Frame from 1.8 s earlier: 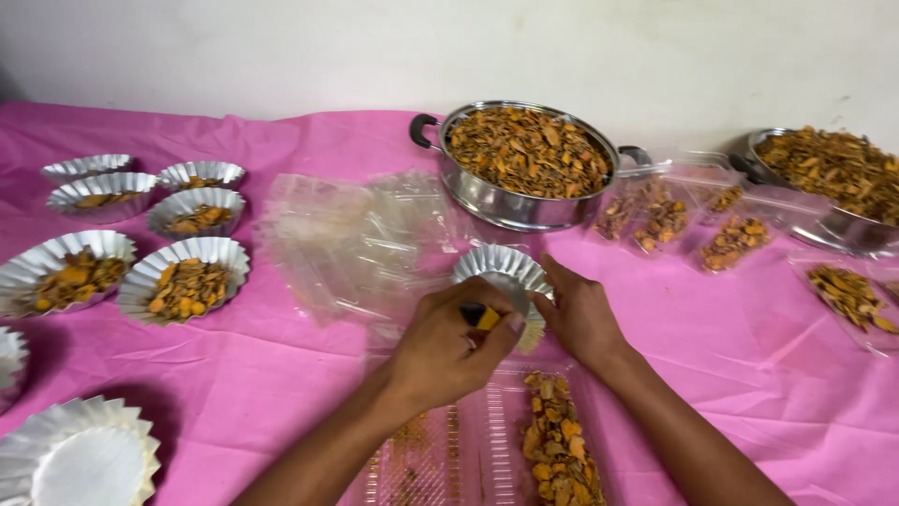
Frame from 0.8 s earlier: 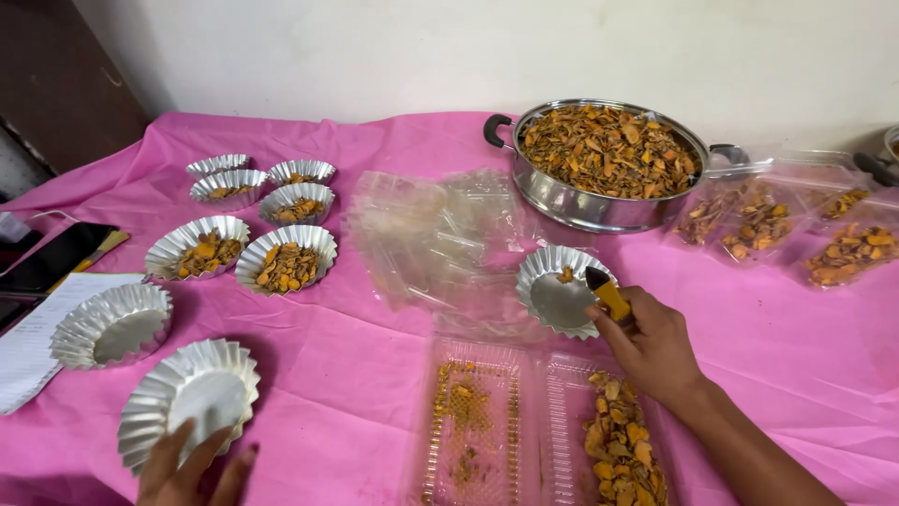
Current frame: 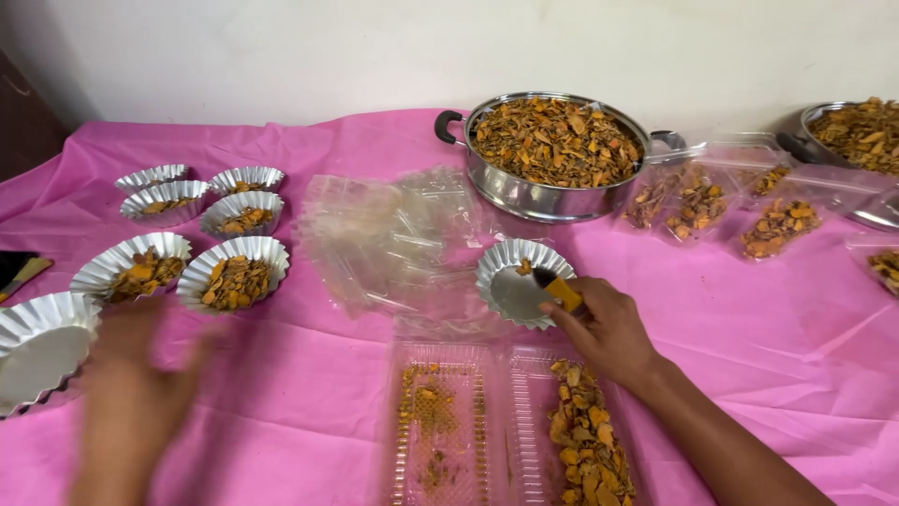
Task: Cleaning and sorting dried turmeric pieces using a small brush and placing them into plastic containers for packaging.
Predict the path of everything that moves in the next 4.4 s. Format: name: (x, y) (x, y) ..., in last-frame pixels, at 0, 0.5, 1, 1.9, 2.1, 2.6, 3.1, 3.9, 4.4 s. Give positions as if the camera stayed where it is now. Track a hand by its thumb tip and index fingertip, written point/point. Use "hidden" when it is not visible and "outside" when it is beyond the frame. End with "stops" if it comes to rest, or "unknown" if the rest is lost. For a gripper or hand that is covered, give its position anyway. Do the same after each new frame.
small brush with yellow and black handle: (563, 294) (506, 256) (514, 297) (505, 303) (524, 322) (512, 320) (497, 323) (519, 332) (493, 296)
small dried turmeric piece: hidden hidden hidden (557, 307) (556, 307) (563, 298) (566, 348) (557, 312) (567, 303)
left hand: (222, 332)/(166, 298) (521, 271)/(527, 288) (544, 302)/(536, 310) (532, 298)/(531, 300) (538, 323)/(531, 325) (532, 320)/(518, 327) (519, 321)/(517, 316) (528, 331)/(527, 338) (529, 295)/(539, 291)
right hand: (548, 310)/(559, 292) (578, 311)/(582, 298) (563, 372)/(569, 377) (559, 323)/(549, 324) (556, 316)/(552, 322) (575, 344)/(566, 350) (569, 347)/(574, 362) (562, 316)/(557, 316) (570, 313)/(559, 310)

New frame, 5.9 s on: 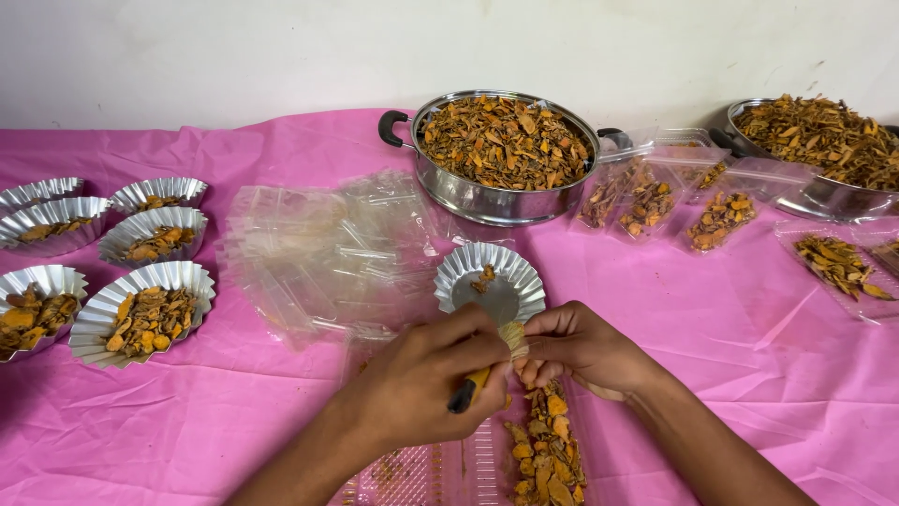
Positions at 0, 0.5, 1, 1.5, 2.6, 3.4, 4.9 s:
small brush with yellow and black handle: (480, 372) (458, 374) (457, 384) (487, 402) (439, 346) (431, 355) (447, 380)
oblong dried turmeric slice: (520, 360) (499, 444) (494, 445) (521, 351) (523, 346) (499, 306) (499, 306)
left hand: (500, 364)/(496, 371) (476, 351)/(472, 366) (483, 364)/(477, 373) (506, 381)/(496, 383) (475, 342)/(460, 352) (467, 339)/(448, 355) (472, 369)/(463, 372)
right hand: (517, 352)/(514, 359) (497, 377)/(493, 383) (507, 438)/(497, 446) (517, 346)/(518, 345) (528, 348)/(522, 349) (545, 383)/(557, 393) (570, 409)/(600, 405)

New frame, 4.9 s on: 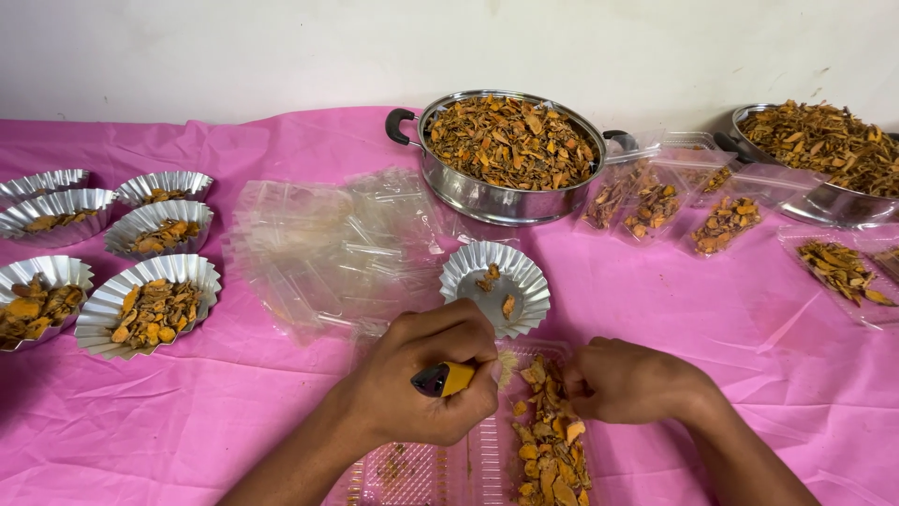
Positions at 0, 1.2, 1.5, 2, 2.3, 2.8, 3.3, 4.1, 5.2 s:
small brush with yellow and black handle: (458, 377) (452, 322) (455, 317) (448, 315) (454, 319) (458, 316) (441, 315) (457, 325) (456, 318)
left hand: (483, 366)/(475, 369) (477, 327)/(475, 345) (482, 311)/(483, 326) (470, 315)/(472, 338) (476, 324)/(474, 344) (480, 317)/(487, 332) (466, 308)/(466, 327) (477, 329)/(466, 359) (477, 314)/(479, 334)
right hand: (574, 409)/(605, 405) (519, 394)/(520, 382) (535, 393)/(524, 377) (527, 391)/(527, 385) (534, 388)/(522, 370) (530, 387)/(526, 374) (527, 388)/(521, 376) (525, 395)/(524, 388) (520, 378)/(537, 385)

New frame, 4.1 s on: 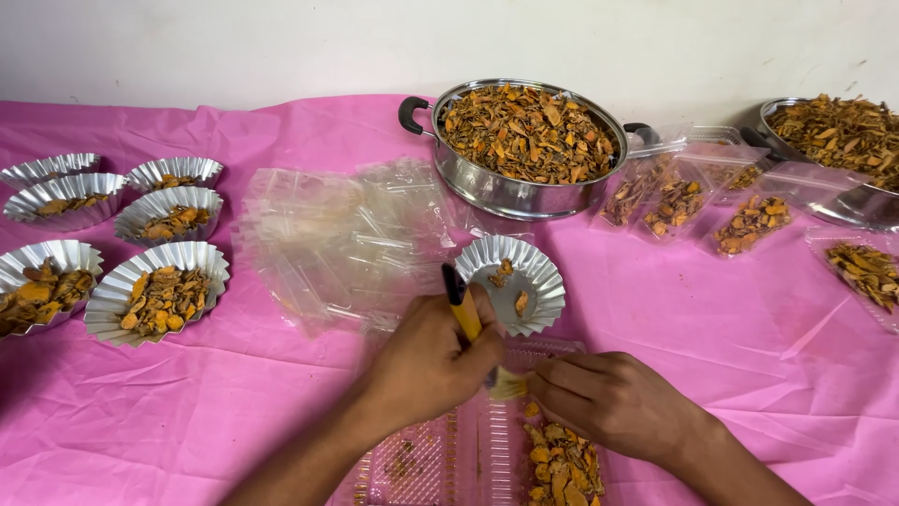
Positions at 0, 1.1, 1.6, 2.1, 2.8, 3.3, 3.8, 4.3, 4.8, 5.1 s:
small brush with yellow and black handle: (471, 323) (470, 316) (459, 313) (438, 314) (464, 339) (485, 386) (466, 320) (444, 299) (455, 307) (456, 311)
orange dried turmeric slice: (524, 382) (528, 369) (509, 377) (525, 301) stops
round dried turmeric slice: hidden hidden hidden hidden (568, 386) (546, 362) (538, 351) (516, 362) stops
left hand: (491, 327)/(479, 359) (492, 313)/(493, 334) (483, 307)/(461, 334) (475, 297)/(471, 309) (493, 335)/(485, 344) (506, 374)/(493, 383) (496, 315)/(492, 322) (470, 294)/(475, 301) (482, 302)/(458, 341) (483, 310)/(465, 341)
right hand: (539, 397)/(538, 389) (533, 379)/(550, 386) (525, 391)/(531, 383) (551, 320)/(560, 328) (571, 384)/(584, 396) (559, 358)/(548, 363) (548, 353)/(533, 350) (537, 379)/(530, 362) stops

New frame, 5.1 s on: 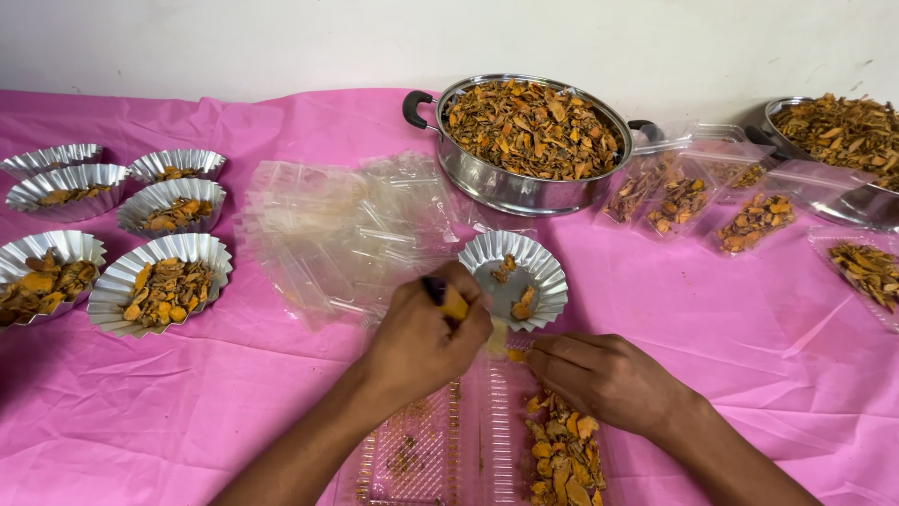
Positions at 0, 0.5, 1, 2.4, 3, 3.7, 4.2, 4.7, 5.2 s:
small brush with yellow and black handle: (458, 306) (469, 318) (436, 307) (475, 350) (475, 354) (502, 389) (485, 386) (508, 392) (485, 382)
round dried turmeric slice: (517, 354) (519, 350) hidden (512, 289) stops
thin dried turmeric slice: hidden hidden hidden hidden (576, 397) (553, 343) (545, 336) (559, 343) (551, 342)
left hand: (485, 305)/(467, 336) (493, 317)/(467, 341) (472, 292)/(470, 304) (501, 339)/(479, 351) (500, 346)/(477, 354) (536, 374)/(512, 383) (524, 365)/(513, 371) (537, 383)/(532, 388) (510, 345)/(514, 359)
right hand: (537, 371)/(531, 361) (537, 367)/(534, 357) (543, 294)/(526, 278) (586, 429)/(601, 427) (582, 388)/(569, 396) (553, 344)/(544, 340) (550, 338)/(547, 339) (558, 342)/(548, 340) (555, 343)/(554, 339)

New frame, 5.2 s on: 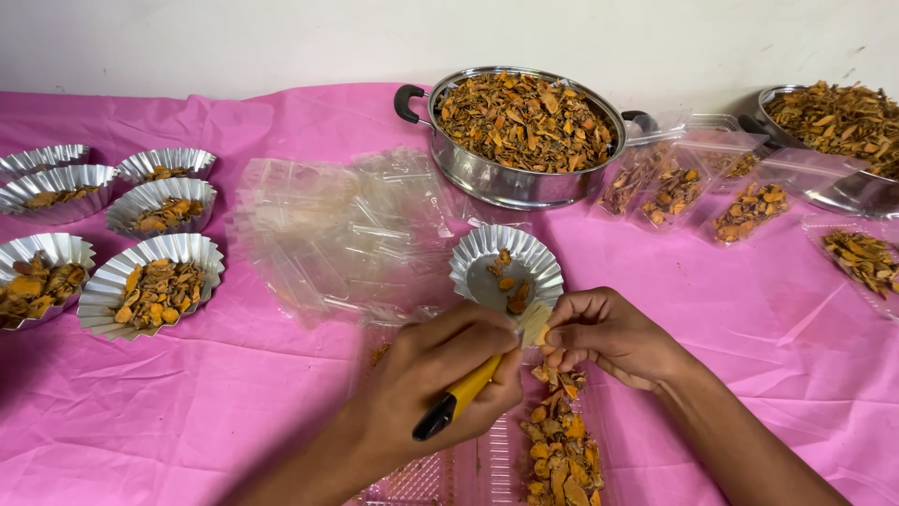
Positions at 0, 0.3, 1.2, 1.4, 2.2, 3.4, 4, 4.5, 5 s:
small brush with yellow and black handle: (478, 379) (473, 384) (451, 336) (455, 334) (446, 338) (478, 389) (482, 381) (453, 374) (471, 379)
thin dried turmeric slice: (544, 337) (546, 337) (519, 344) (525, 338) (474, 294) stops
curved dried turmeric slice: hidden hidden hidden hidden hidden (529, 334) (525, 333) (536, 330) (539, 317)
left hand: (502, 341)/(506, 355) (502, 352)/(502, 368) (470, 332)/(457, 343) (484, 332)/(477, 341) (479, 320)/(470, 334) (489, 366)/(479, 380) (489, 367)/(485, 372) (484, 344)/(475, 358) (492, 354)/(480, 367)
right hand: (550, 338)/(549, 335) (553, 342)/(550, 335) (537, 357)/(537, 348) (536, 352)/(537, 345) (563, 366)/(569, 374) (540, 335)/(532, 327) (533, 332)/(526, 341) (538, 335)/(528, 330) (549, 330)/(535, 309)

